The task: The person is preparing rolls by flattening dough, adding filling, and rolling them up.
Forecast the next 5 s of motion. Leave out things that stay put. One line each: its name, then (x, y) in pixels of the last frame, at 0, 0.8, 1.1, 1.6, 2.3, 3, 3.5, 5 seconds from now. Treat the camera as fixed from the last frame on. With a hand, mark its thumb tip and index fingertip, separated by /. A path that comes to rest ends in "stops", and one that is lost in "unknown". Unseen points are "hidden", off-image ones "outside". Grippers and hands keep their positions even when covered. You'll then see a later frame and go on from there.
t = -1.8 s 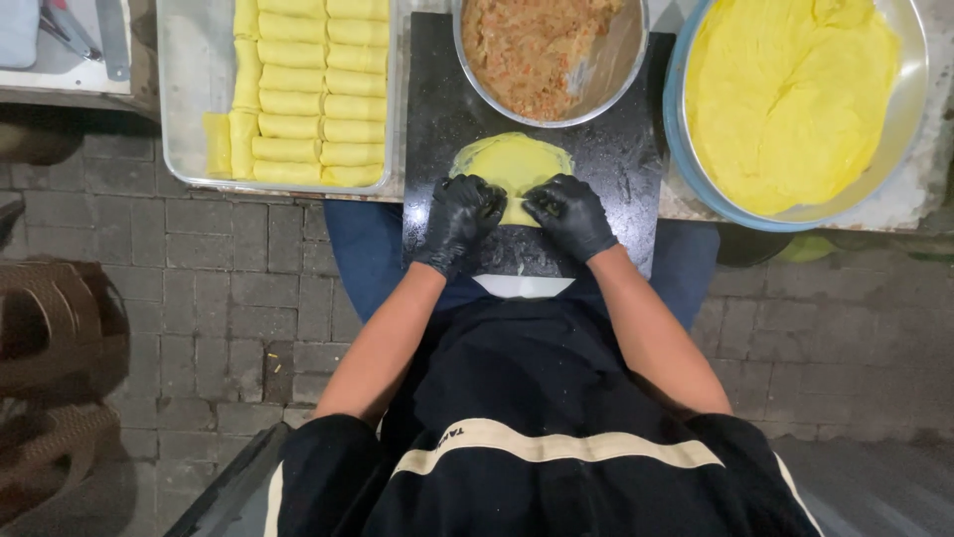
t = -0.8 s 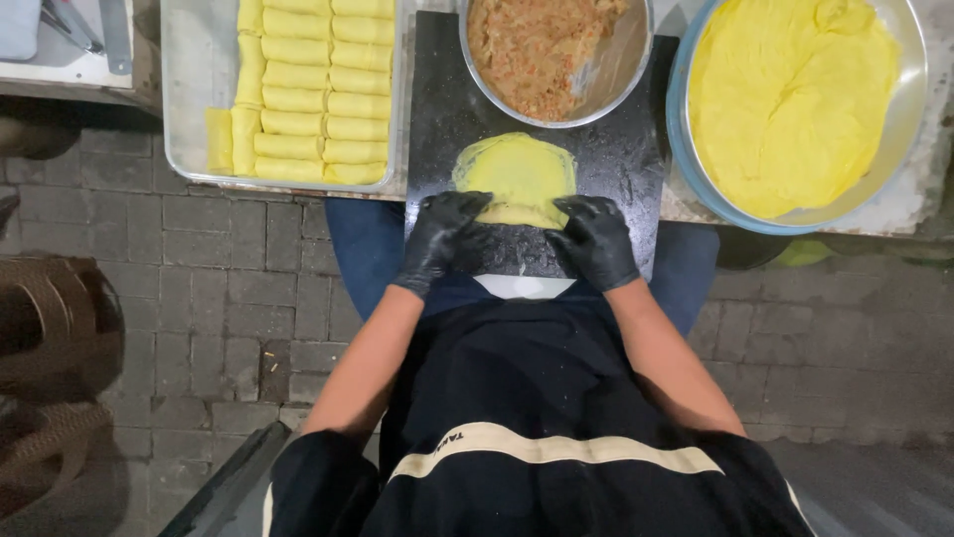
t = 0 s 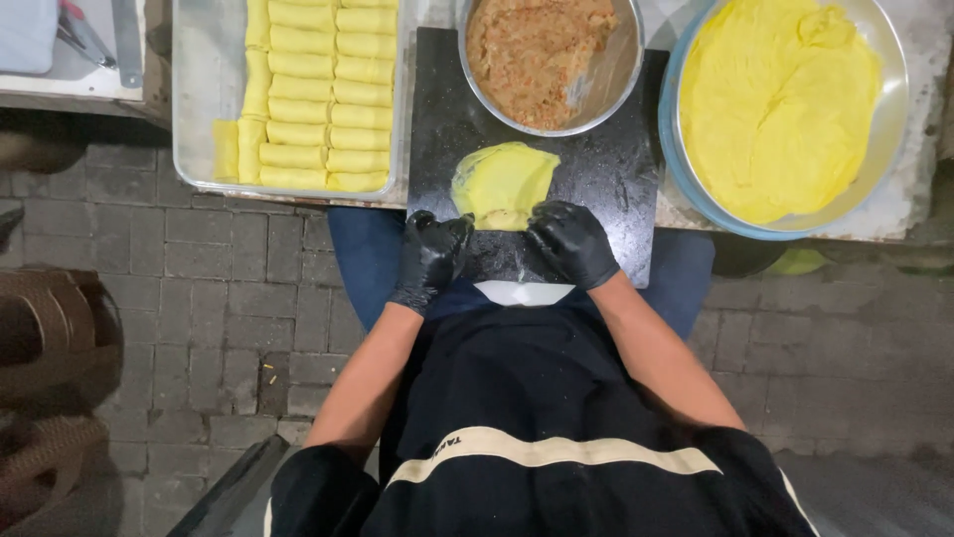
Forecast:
left hand: (474, 226)/(468, 222) (469, 232)/(466, 226) (473, 216)/(473, 195) (533, 155)/(524, 150) (536, 171)/(541, 149) (533, 189)/(535, 178) (515, 190)/(529, 183) (456, 222)/(448, 210)

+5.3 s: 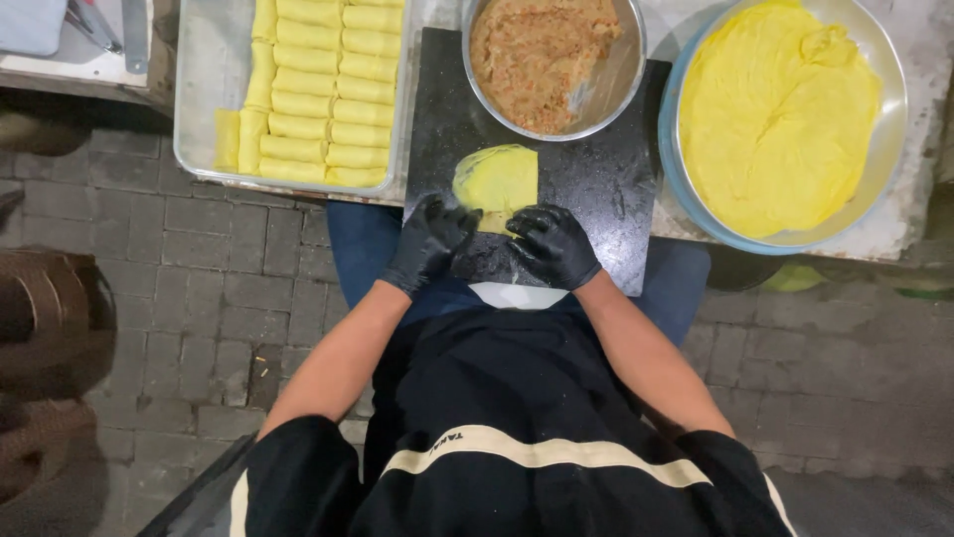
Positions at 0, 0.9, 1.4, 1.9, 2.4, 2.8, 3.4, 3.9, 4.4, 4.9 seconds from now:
yellow wrapper with filling (roll): (498, 188) (506, 193) (512, 184) (511, 178) (516, 183) (514, 182) (516, 176) (516, 175) (519, 169) (519, 166)
left hand: (474, 238)/(466, 220) (491, 225)/(492, 223) (499, 229)/(499, 221) (489, 197)/(495, 187) (496, 217)/(483, 183) (502, 222)/(509, 195) (501, 183)/(497, 169) (514, 197)/(510, 171) (505, 164)/(503, 151) (507, 190)/(509, 161)
right hand: (507, 239)/(508, 228) (507, 224)/(504, 182) (501, 236)/(501, 204) (505, 195)/(511, 168) (530, 225)/(555, 195) (518, 224)/(529, 200) (528, 175)/(540, 169) (515, 189)/(524, 177) (525, 184)/(535, 164) (524, 180)/(532, 158)

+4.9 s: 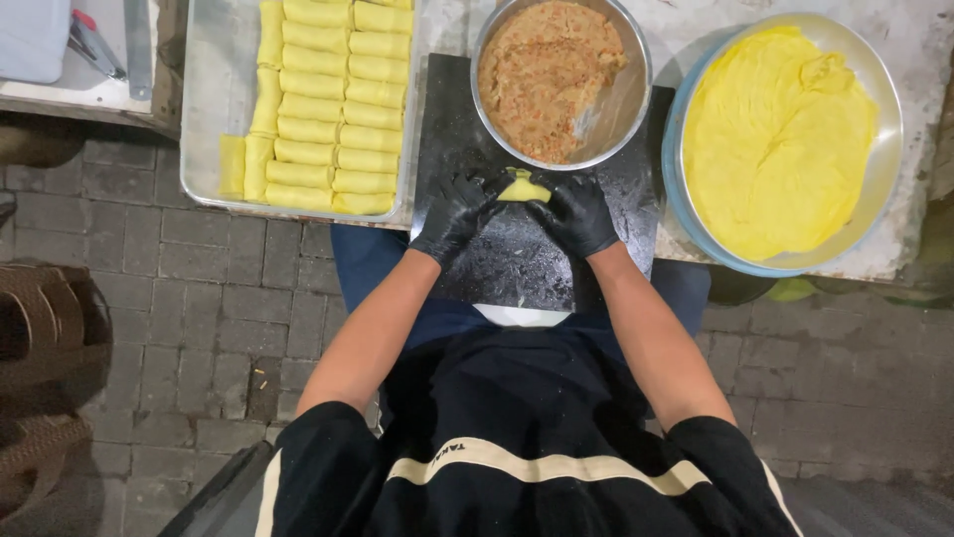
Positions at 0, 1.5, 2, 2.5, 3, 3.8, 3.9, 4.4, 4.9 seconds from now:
yellow wrapper with filling (roll): (523, 189) (516, 217) (513, 221) (516, 223) (506, 223) (519, 241) (501, 269) (250, 90) (262, 83)
left hand: (510, 212)/(513, 183) (511, 230)/(510, 197) (499, 227)/(501, 188) (514, 235)/(514, 206) (478, 234)/(481, 195) (524, 255)/(513, 221) (517, 265)/(507, 243) (269, 103)/(245, 88) (232, 68)/(226, 66)
right hand: (528, 203)/(536, 182) (517, 230)/(520, 213) (519, 234)/(527, 202) (506, 234)/(510, 208) (550, 223)/(544, 210) (569, 221)/(579, 183) (570, 218)/(579, 182) (562, 209)/(567, 182) (560, 197)/(562, 176)

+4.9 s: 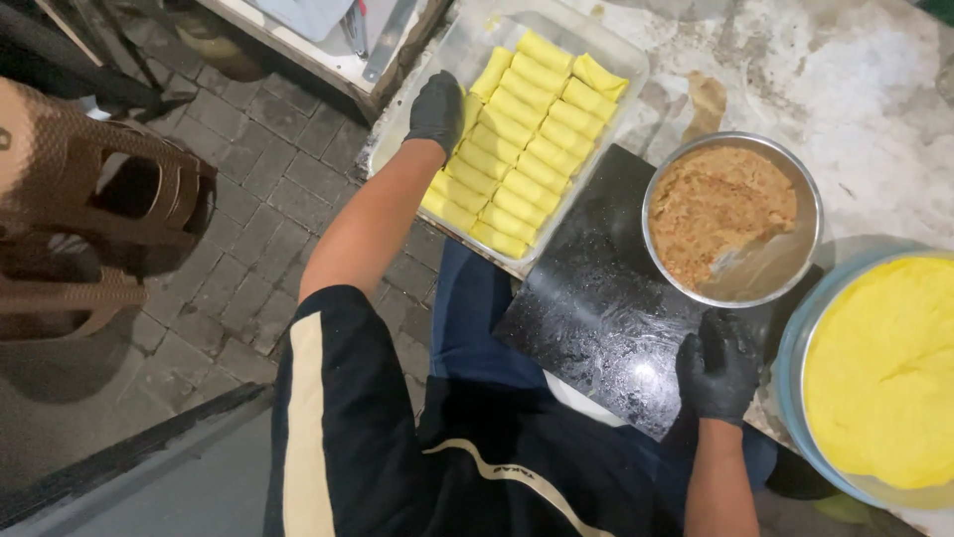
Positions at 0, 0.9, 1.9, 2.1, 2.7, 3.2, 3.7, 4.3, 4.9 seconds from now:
yellow wrapper with filling (roll): (467, 112) (453, 114) (443, 117) stops
thin yellow wrapper sheet: hidden hidden hidden hidden hidden outside outside outside (714, 411)
left hand: (453, 92)/(449, 88) (449, 95)/(455, 103) (652, 359)/(680, 351) (651, 379)/(679, 368) (662, 386)/(682, 379) (668, 390)/(689, 381) (664, 390)/(682, 379) (711, 405)/(726, 391) (675, 351)/(672, 330)
right hand: (697, 336)/(707, 317) (703, 332)/(706, 314) (902, 437)/(906, 428) outside outside outside outside outside (752, 408)/(766, 393)

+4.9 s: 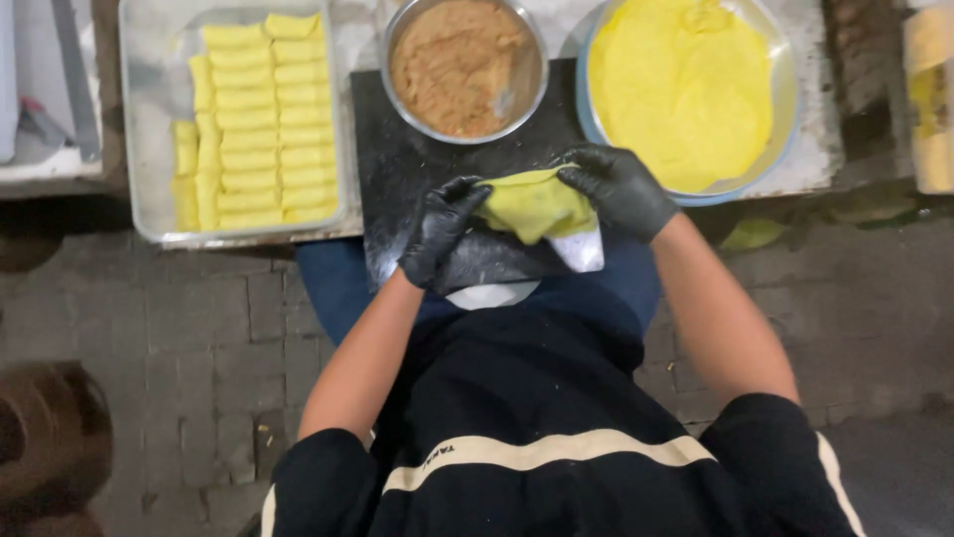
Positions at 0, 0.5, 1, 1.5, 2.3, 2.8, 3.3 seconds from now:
thin yellow wrapper sheet: (534, 204) (441, 239) (498, 225) (494, 213) stops
left hand: (489, 187)/(480, 175) (448, 169)/(436, 172) (523, 160)/(518, 138) (516, 170)/(501, 151) (497, 289)/(506, 258) (495, 304)/(507, 281) (440, 247)/(445, 223)
right hand: (548, 178)/(552, 161) (488, 221)/(489, 210) (548, 230)/(551, 216) (516, 256)/(512, 213) (543, 279)/(531, 252) (542, 283)/(531, 261) (546, 199)/(544, 165)

